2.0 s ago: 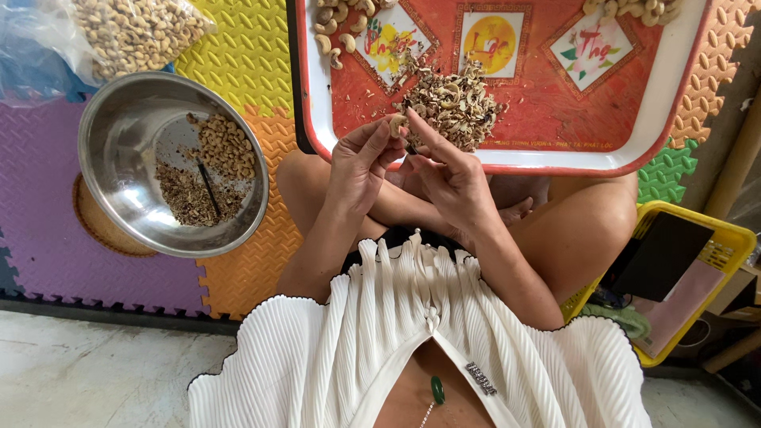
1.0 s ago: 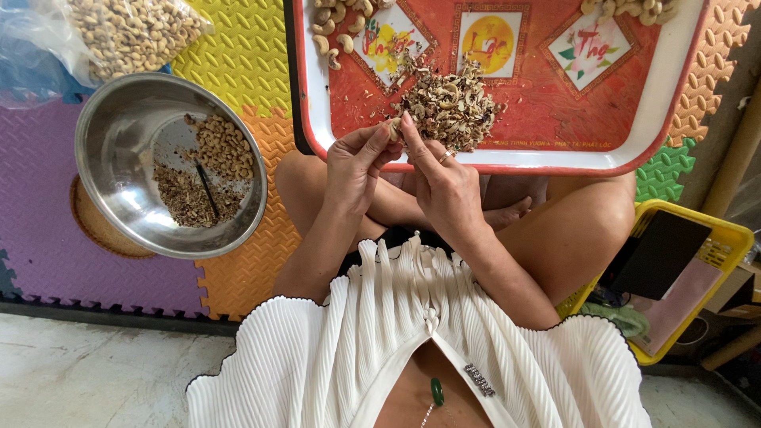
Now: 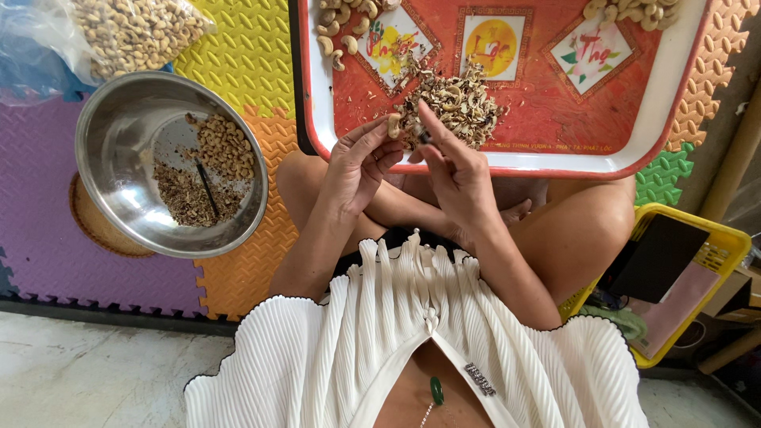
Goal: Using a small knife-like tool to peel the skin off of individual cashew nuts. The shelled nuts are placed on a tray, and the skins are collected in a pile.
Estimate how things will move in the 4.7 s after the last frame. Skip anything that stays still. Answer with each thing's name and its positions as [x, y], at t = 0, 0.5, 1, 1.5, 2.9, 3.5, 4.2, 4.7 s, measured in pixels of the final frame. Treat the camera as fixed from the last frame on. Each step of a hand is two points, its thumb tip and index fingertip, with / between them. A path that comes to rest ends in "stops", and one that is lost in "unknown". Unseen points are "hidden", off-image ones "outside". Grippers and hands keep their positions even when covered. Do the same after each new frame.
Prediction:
small black-handled peeling knife: [423, 138] [410, 157] hidden hidden [423, 147] [416, 161] [408, 160] [424, 166]
right hand: [427, 149]/[422, 106] [409, 162]/[403, 115] [422, 160]/[403, 125] [427, 156]/[401, 127] [425, 159]/[417, 122] [417, 171]/[429, 111] [409, 169]/[415, 123] [414, 157]/[403, 127]

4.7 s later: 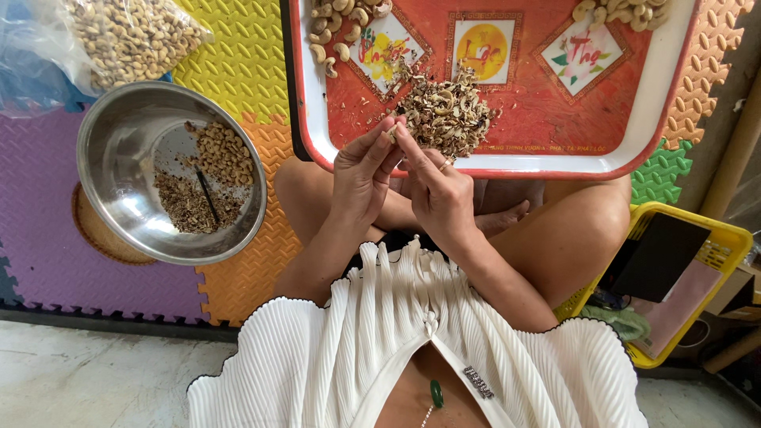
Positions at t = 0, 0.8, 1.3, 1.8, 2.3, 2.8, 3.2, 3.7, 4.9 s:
small black-handled peeling knife: [418, 169] [444, 179] [473, 168] [481, 178] [473, 173] [449, 177] [424, 162] [416, 155] [406, 150]
cashew nut: [392, 133] [384, 130] outside hidden hidden hidden hidden hidden hidden
cashew nut: hidden hidden hidden hidden hidden [379, 94] [398, 132] [396, 140] [390, 126]
left hand: [385, 139]/[387, 119] [367, 129]/[380, 121] outside unknown
right hand: [407, 160]/[395, 130] [441, 145]/[440, 103] [476, 146]/[476, 101] [484, 155]/[484, 109] [475, 151]/[476, 105] [450, 158]/[445, 118] [423, 168]/[423, 127] [416, 165]/[412, 128] [403, 161]/[402, 119]

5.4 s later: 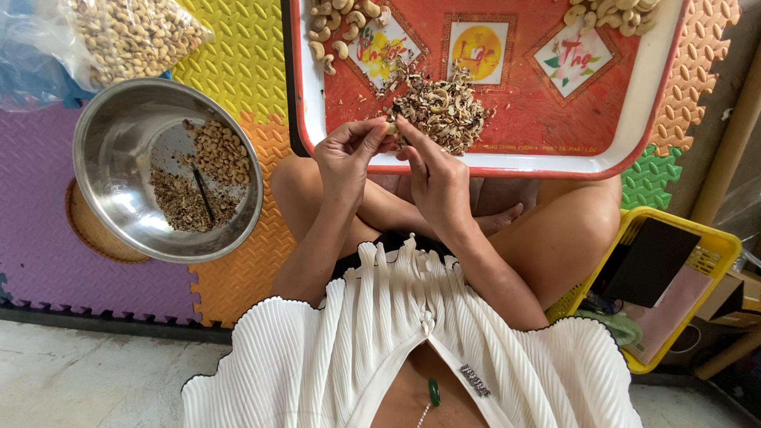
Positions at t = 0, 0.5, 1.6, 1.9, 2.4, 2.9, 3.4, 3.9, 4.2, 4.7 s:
right hand: [406, 148]/[396, 117] [399, 152]/[400, 114] [401, 152]/[401, 112] [400, 148]/[392, 115] [402, 157]/[404, 114] [404, 150]/[395, 114] [412, 147]/[410, 108] [400, 155]/[399, 113] [403, 150]/[395, 111] [403, 158]/[395, 119]

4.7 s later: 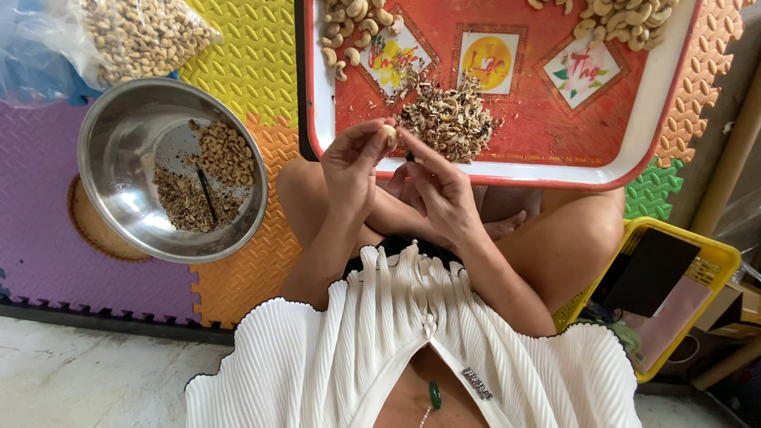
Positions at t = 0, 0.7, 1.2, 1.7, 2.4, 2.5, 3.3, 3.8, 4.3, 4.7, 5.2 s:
small black-handled peeling knife: [410, 157] [409, 153] [410, 153] [412, 151] [448, 180] [453, 177] [464, 180] [455, 176] [447, 160] [429, 168] [412, 172]
cashew nut: [389, 134] [398, 127] [402, 128] [401, 133] [396, 121] [403, 122] hidden hidden hidden hidden hidden
cashew nut: hidden hidden hidden hidden hidden hidden hidden hidden [389, 107] [404, 138] [403, 143]
left hand: [381, 134]/[378, 121] [391, 136]/[381, 122] [397, 147]/[389, 135] [398, 149]/[390, 136] [394, 133]/[371, 107] [405, 139]/[377, 110] unknown
right hand: [413, 166]/[406, 128] [409, 164]/[414, 125] [407, 163]/[411, 126] [408, 163]/[412, 130] [450, 142]/[450, 108] [455, 143]/[455, 109] [467, 149]/[464, 115] [453, 146]/[452, 109] [448, 155]/[445, 121] [423, 177]/[426, 138] [415, 183]/[414, 143]

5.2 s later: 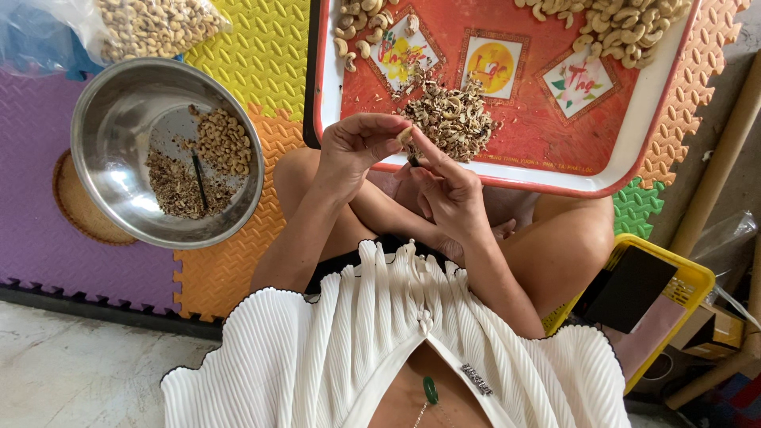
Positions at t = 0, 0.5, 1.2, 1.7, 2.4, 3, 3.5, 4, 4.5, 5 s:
small black-handled peeling knife: [414, 159] [412, 154] [430, 138] [420, 147] [435, 180] [443, 159] [436, 164] stops
cashew nut: [405, 133] [401, 133] [403, 126] [392, 124] [406, 131] hidden hidden hidden hidden hidden
left hand: [402, 144]/[397, 117] [398, 140]/[392, 118] [398, 132]/[395, 113] [378, 123]/[389, 118] [394, 127]/[406, 119] unknown
right hand: [415, 171]/[417, 131] [409, 161]/[404, 128] [429, 148]/[427, 116] [421, 155]/[422, 116] [432, 152]/[420, 120] [431, 161]/[441, 118] [428, 168]/[432, 129] stops

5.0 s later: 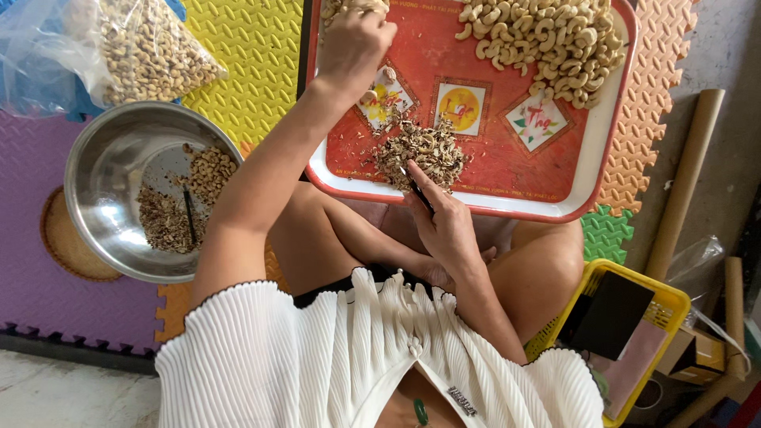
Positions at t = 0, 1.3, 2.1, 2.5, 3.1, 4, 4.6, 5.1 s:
small black-handled peeling knife: [420, 193] [418, 195] [395, 219] [431, 180] [399, 191] [389, 189] [399, 180] [423, 175]
cashew nut: hidden hidden hidden [382, 136] [384, 164] [384, 172] [376, 159] [400, 180]
left hand: [378, 40]/[384, 27] [373, 70]/[362, 55] [378, 102]/[378, 87] [376, 146]/[377, 127] [384, 170]/[384, 149] [375, 178]/[378, 161] [372, 166]/[369, 148] [379, 192]/[387, 182]
right hand: [410, 196]/[411, 163] [410, 197]/[411, 165] [390, 227]/[382, 193] [432, 189]/[430, 157] [405, 199]/[394, 169] [394, 200]/[391, 166] [403, 191]/[404, 152] [408, 179]/[407, 170]

